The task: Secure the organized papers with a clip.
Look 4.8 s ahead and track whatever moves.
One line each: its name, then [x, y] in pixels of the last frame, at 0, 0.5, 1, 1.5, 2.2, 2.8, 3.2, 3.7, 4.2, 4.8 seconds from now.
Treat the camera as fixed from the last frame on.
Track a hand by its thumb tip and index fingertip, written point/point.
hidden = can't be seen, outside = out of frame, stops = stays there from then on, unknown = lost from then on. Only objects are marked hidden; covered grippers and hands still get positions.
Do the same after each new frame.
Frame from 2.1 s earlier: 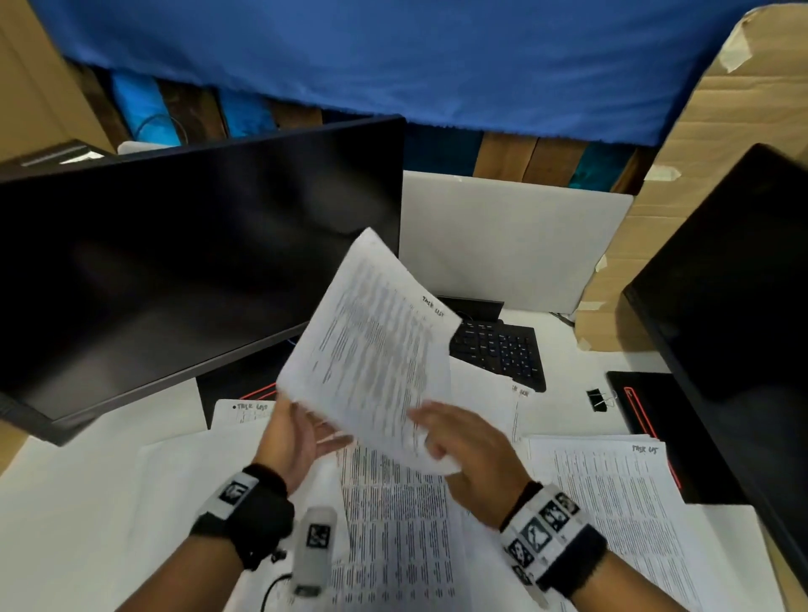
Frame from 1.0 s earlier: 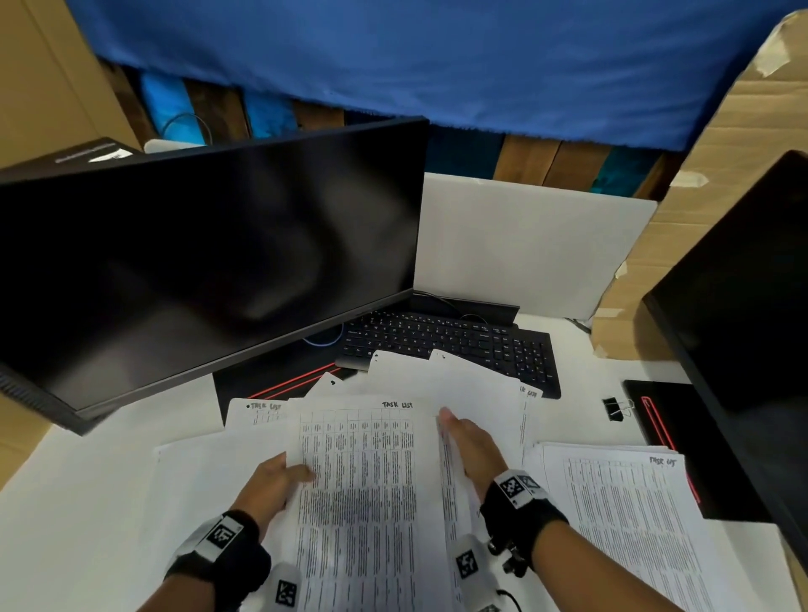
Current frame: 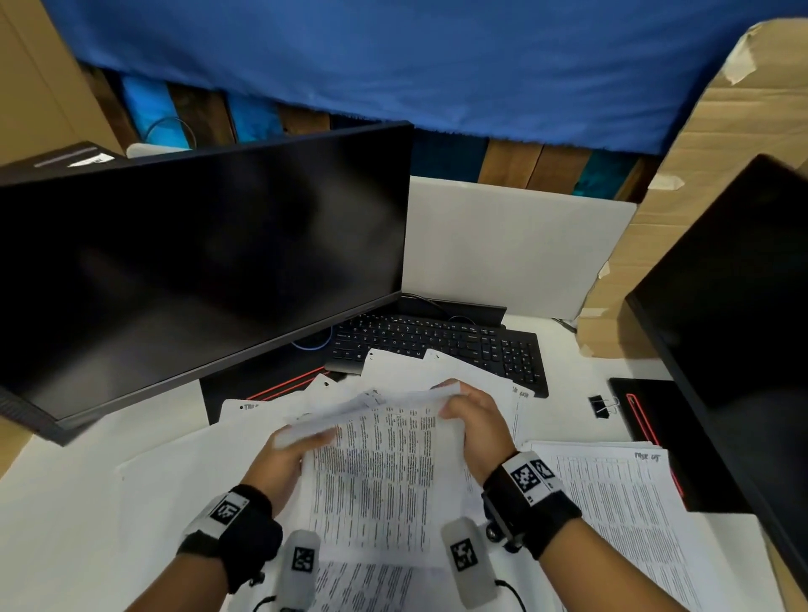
thick stack of printed papers: [616, 517] [616, 517] [616, 517] [616, 517] [616, 517] [616, 517] [616, 517] [616, 517] [617, 540] [619, 561]
bunch of printed task list sheets: [381, 477] [353, 479] [348, 473] [354, 470] [392, 457] [395, 379] [413, 431] [432, 430] [612, 502] [615, 552]
left hand: [338, 433]/[342, 428] [307, 467]/[311, 452] [306, 465]/[306, 458] [303, 461]/[305, 452] [314, 429]/[340, 444] [318, 371]/[332, 344] [338, 399]/[346, 398] [368, 408]/[371, 390] [544, 521]/[547, 514] [566, 564]/[571, 558]
right hand: [441, 412]/[433, 411] [444, 397]/[450, 374] [433, 403]/[451, 366] [473, 357]/[472, 362] [342, 493]/[336, 464] [467, 370]/[469, 381] [472, 413]/[485, 392] [494, 432]/[502, 414] [704, 559]/[690, 524] [676, 578]/[706, 560]

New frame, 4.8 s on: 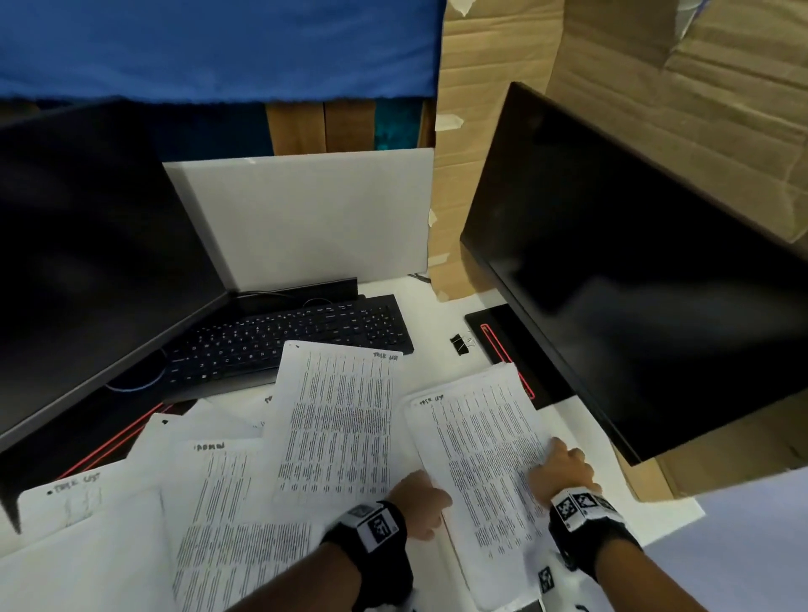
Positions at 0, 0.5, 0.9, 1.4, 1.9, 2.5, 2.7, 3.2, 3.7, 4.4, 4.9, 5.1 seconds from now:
thick stack of printed papers: [486, 477] [453, 443] stops
printed task list sheets: [335, 423] [340, 421] [305, 433] [306, 468] [324, 479] [294, 533] [304, 518] [290, 515] [276, 560] [259, 550] [252, 554] [256, 542]
left hand: [444, 500]/[444, 494] [304, 448]/[295, 436] [254, 475]/[229, 444] [234, 509]/[245, 480] [186, 477]/[213, 468] [201, 444]/[204, 447] [196, 429]/[204, 433] [198, 469]/[213, 459] [173, 551]/[185, 532] [191, 546]/[164, 558] [184, 544]/[181, 552] [172, 541]/[171, 547]
right hand: [534, 469]/[556, 443] [378, 473]/[372, 439] [305, 534]/[319, 474] [338, 423]/[374, 378] [343, 444]/[345, 430] [317, 481]/[329, 459] [319, 459]/[332, 445] [323, 462]/[309, 440] [318, 445]/[316, 439] [259, 455]/[271, 468] [288, 448]/[282, 431] [292, 428]/[274, 411]

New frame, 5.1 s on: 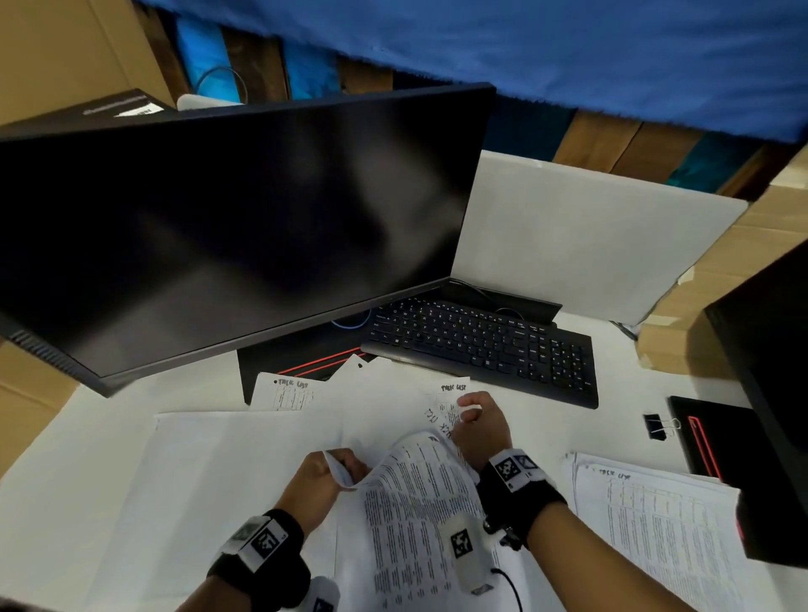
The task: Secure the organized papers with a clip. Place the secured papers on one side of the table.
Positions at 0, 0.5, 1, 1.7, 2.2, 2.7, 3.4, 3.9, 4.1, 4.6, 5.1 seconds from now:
printed task list sheets: [410, 520] [449, 521] [444, 533] [452, 507] [482, 422] [477, 419] [464, 450] [477, 463] [508, 444] [685, 586] [671, 593]
left hand: [363, 486]/[360, 490] [425, 466]/[435, 446] [403, 482]/[419, 462] [416, 458]/[406, 464] [456, 352]/[458, 347] [404, 323]/[412, 325] [385, 394]/[404, 368] [392, 400]/[410, 376] [418, 385]/[429, 373] [380, 486]/[381, 438] [386, 514]/[383, 442]
right hand: [466, 430]/[455, 406] [459, 394]/[450, 366] [464, 438]/[433, 429] [462, 323]/[461, 325] [472, 281]/[468, 284] [685, 341]/[581, 294] [531, 435]/[528, 430] [541, 448]/[538, 441] [566, 455]/[561, 438] outside [684, 578]/[713, 551]

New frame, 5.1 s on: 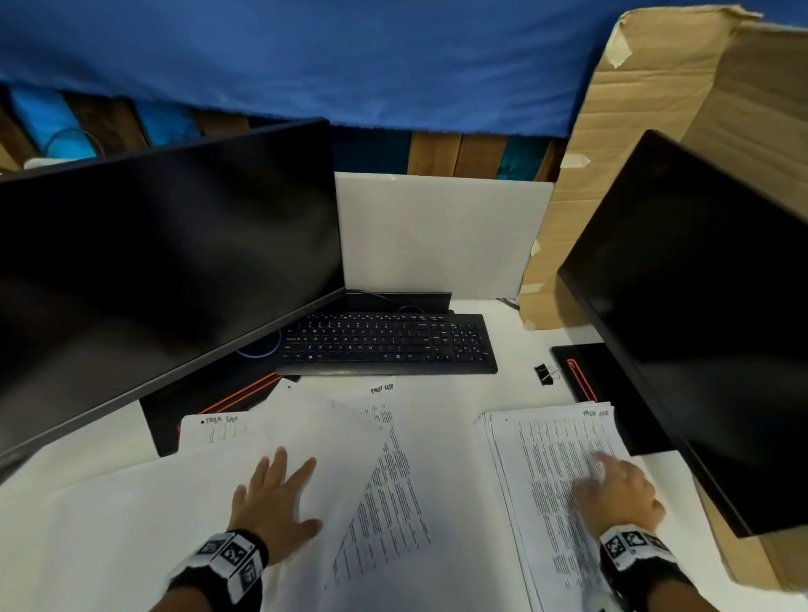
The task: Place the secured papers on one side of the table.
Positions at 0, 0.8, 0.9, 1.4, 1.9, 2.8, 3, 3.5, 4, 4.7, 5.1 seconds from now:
printed task list sheets: [568, 498] [566, 480] hidden hidden hidden hidden hidden hidden hidden hidden hidden
printed sheets headed I.T.: [151, 524] [167, 540] [181, 538] [191, 533] outside [407, 464] [411, 453] [340, 425] [418, 469] [425, 479] [390, 464]
left hand: [325, 518]/[311, 452] [282, 483]/[259, 433] [262, 483]/[235, 425] [252, 454]/[252, 435] [316, 394]/[313, 399] [299, 480]/[258, 461] [281, 450]/[267, 448] [420, 437]/[412, 418] [359, 449]/[353, 438] [309, 439]/[316, 410] [318, 420]/[327, 421]
right hand: [581, 486]/[598, 459] [371, 510]/[365, 474] [372, 511]/[364, 473] [352, 504]/[362, 475] [370, 394]/[345, 428] [478, 428]/[476, 424] [484, 425]/[479, 417] [432, 398]/[418, 398] [482, 451]/[472, 450] [484, 454]/[478, 462] [447, 434]/[445, 427]

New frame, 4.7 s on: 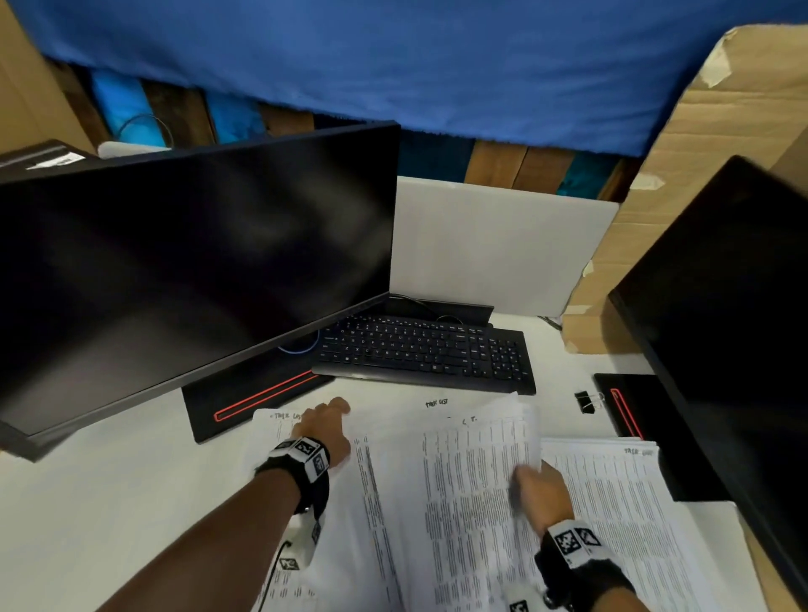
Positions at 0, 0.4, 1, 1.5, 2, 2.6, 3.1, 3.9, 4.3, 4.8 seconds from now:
printed sheets headed I.T.: [470, 507] [440, 489] [441, 375] [424, 433] [419, 441] [622, 527] [644, 554] [621, 532] stops
hole-punched task list sheet: [278, 442] [278, 442] [278, 442] [278, 442] [278, 442] [278, 442] [278, 442] [279, 544] [293, 541] [259, 562]
left hand: [341, 443]/[350, 413] [355, 427]/[365, 430] [348, 349]/[358, 333] [349, 378]/[356, 365] [340, 384]/[349, 371] [333, 459]/[326, 442] [346, 513]/[308, 486] [354, 525]/[315, 479] [266, 476]/[216, 456] [286, 470]/[250, 447]
right hand: [521, 482]/[515, 490] [485, 456]/[483, 449] [503, 375]/[519, 337] [486, 392]/[490, 364] [477, 416]/[482, 375] [678, 534]/[667, 523] [582, 499]/[613, 476] [411, 529]/[432, 499] [459, 420]/[465, 405] [352, 498]/[348, 465]

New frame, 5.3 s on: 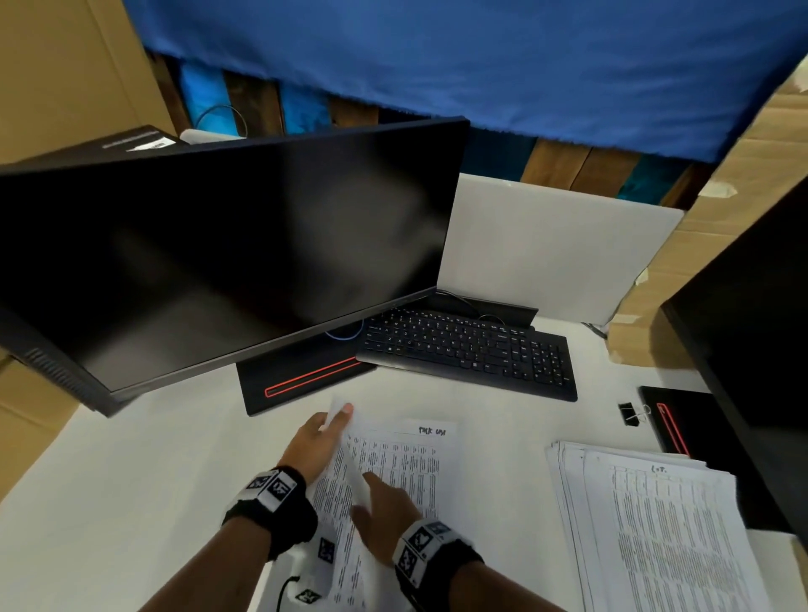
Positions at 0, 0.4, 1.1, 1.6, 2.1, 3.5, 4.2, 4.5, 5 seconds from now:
thick stack of printed papers: [663, 530] [663, 530] [663, 530] [663, 530] [707, 585] [661, 396] [578, 410] [560, 415] [559, 410]
hole-punched task list sheet: [379, 498] [389, 456] [453, 401] [612, 466] [757, 588] hidden hidden hidden hidden
left hand: [349, 406]/[344, 418] [358, 392]/[364, 384] [385, 378]/[390, 358] [510, 416]/[515, 413] [589, 521]/[595, 521] [513, 360]/[514, 334] [495, 345]/[472, 333] [465, 361]/[463, 342] [453, 348]/[465, 345]
right hand: [351, 500]/[356, 483] [435, 415]/[470, 380] [512, 415]/[517, 398] [653, 462]/[643, 452] [751, 570]/[756, 554] [640, 383]/[646, 355] [634, 368]/[602, 386] [586, 400]/[592, 381] [582, 396]/[583, 393]

